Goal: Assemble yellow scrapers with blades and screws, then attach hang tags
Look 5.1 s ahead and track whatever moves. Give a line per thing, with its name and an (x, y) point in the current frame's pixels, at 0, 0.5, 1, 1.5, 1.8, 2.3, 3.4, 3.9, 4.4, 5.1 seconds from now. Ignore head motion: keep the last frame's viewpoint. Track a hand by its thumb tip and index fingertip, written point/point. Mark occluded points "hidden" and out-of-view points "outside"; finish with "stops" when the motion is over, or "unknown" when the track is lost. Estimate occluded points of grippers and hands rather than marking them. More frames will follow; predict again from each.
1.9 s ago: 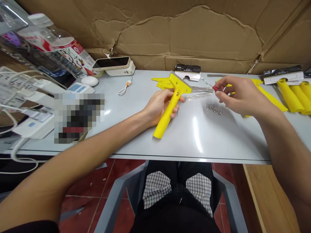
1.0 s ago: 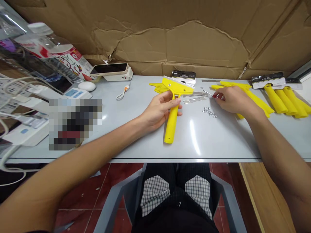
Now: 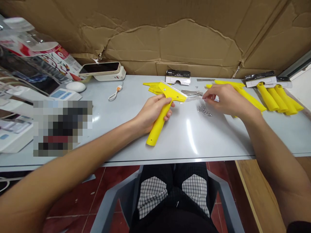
yellow scraper with blade: (163, 113) (164, 113) (164, 114) (165, 120) (167, 125) (166, 124) (166, 124) (166, 124) (166, 123) (162, 107)
small silver screw: hidden hidden hidden (191, 104) (187, 108) (185, 108) (186, 110) (186, 109) (186, 108) (177, 103)
left hand: (175, 100)/(170, 101) (176, 101)/(174, 101) (178, 101)/(175, 103) (180, 107)/(179, 111) (186, 112)/(181, 116) (180, 112)/(182, 114) (180, 111)/(182, 114) (180, 111)/(181, 115) (179, 109)/(180, 113) (170, 109)/(168, 101)
right hand: (206, 100)/(202, 102) (200, 109)/(197, 112) (200, 106)/(200, 110) (193, 104)/(191, 107) (191, 107)/(186, 111) (189, 108)/(185, 112) (197, 107)/(188, 112) (196, 108)/(185, 112) (199, 101)/(190, 101) (203, 97)/(201, 99)

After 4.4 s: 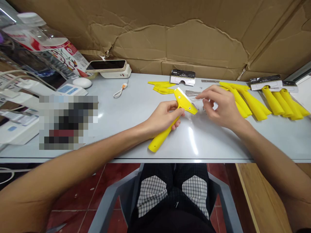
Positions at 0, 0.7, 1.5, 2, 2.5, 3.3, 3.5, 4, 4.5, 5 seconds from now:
yellow scraper with blade: (170, 122) (166, 107) (167, 103) (164, 110) (165, 110) (170, 98) (171, 99) (170, 99) (166, 112) (169, 113)
small silver screw: (190, 109) (182, 104) hidden hidden hidden hidden hidden hidden hidden hidden
left hand: (184, 110)/(185, 114) (174, 109)/(173, 101) (172, 103)/(180, 99) (179, 96)/(180, 89) (181, 101)/(178, 94) (172, 105)/(181, 101) (173, 106)/(181, 103) (171, 105)/(180, 102) (185, 101)/(181, 96) (183, 103)/(177, 100)
right hand: (204, 102)/(195, 102) (207, 98)/(205, 100) (207, 99)/(205, 102) (209, 97)/(206, 100) (208, 103)/(205, 105) (205, 104)/(204, 106) (206, 104)/(204, 106) (206, 103)/(204, 106) (209, 103)/(205, 106) (211, 109)/(209, 111)

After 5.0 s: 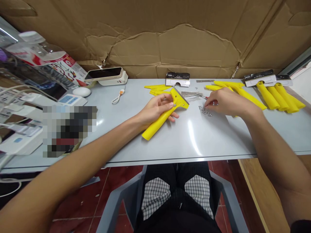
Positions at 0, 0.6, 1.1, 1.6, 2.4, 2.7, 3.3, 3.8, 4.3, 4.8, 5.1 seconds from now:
yellow scraper with blade: (165, 115) (166, 117) (165, 118) (169, 128) (170, 128) (170, 128) (168, 124) (167, 120) (166, 115) (166, 117) (166, 119)
small screwdriver with clear and red handle: (214, 102) (214, 102) (214, 102) (214, 102) (214, 102) (214, 102) (214, 102) (210, 99) (209, 93) (200, 95) (196, 98)
small silver screw: hidden hidden (202, 106) (186, 109) (186, 110) (186, 110) (180, 103) (178, 101) (172, 94) (173, 95) (175, 96)
left hand: (178, 104)/(173, 101) (181, 107)/(175, 104) (181, 109)/(174, 104) (189, 117)/(181, 113) (190, 117)/(183, 113) (191, 117)/(183, 114) (184, 111)/(177, 107) (182, 108)/(175, 104) (175, 102)/(170, 99) (175, 102)/(171, 100) (177, 104)/(171, 101)
right hand: (207, 108)/(206, 110) (208, 107)/(205, 111) (206, 106)/(205, 109) (188, 110)/(187, 112) (186, 110)/(186, 113) (185, 109)/(187, 113) (196, 96)/(198, 101) (209, 102)/(205, 99) (209, 97)/(204, 95) (202, 99)/(198, 99) (198, 101)/(193, 101)

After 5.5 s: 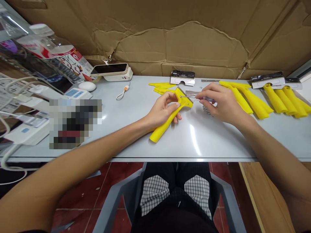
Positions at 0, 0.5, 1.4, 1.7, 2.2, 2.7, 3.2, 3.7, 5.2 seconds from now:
right hand: (201, 100)/(194, 100) (201, 99)/(194, 99) (201, 100)/(194, 100) (202, 99)/(193, 100) (198, 101)/(196, 105) (202, 103)/(196, 100) (203, 101)/(205, 101) (204, 98)/(205, 96) (203, 99)/(204, 98)

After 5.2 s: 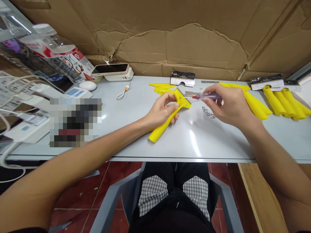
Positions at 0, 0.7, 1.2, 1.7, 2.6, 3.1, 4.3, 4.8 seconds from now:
right hand: (202, 99)/(204, 99) (202, 98)/(205, 100) (203, 97)/(209, 104) (203, 97)/(205, 101) (205, 103)/(203, 98) (203, 105)/(202, 97) (200, 106)/(200, 100) (199, 101)/(201, 100)

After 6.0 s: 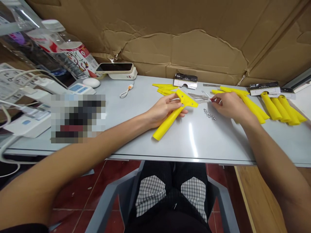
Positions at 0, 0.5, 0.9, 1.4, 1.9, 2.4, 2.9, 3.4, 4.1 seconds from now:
yellow scraper with blade: (173, 116) (172, 115) (172, 115) (172, 116) (169, 114) (169, 113) (172, 109) (177, 116) (186, 117)
left hand: (184, 105)/(186, 98) (185, 104)/(187, 98) (186, 107)/(183, 96) (187, 104)/(183, 91) (185, 106)/(170, 83) (182, 104)/(166, 84) (175, 91)/(179, 96) (182, 100)/(181, 98) (188, 104)/(179, 97)
right hand: (214, 104)/(211, 103) (213, 105)/(213, 103) (212, 105)/(212, 101) (212, 105)/(212, 102) (210, 106)/(211, 104) (210, 106)/(211, 103) (209, 106)/(211, 104) (209, 106)/(211, 103) (182, 122)/(182, 113)

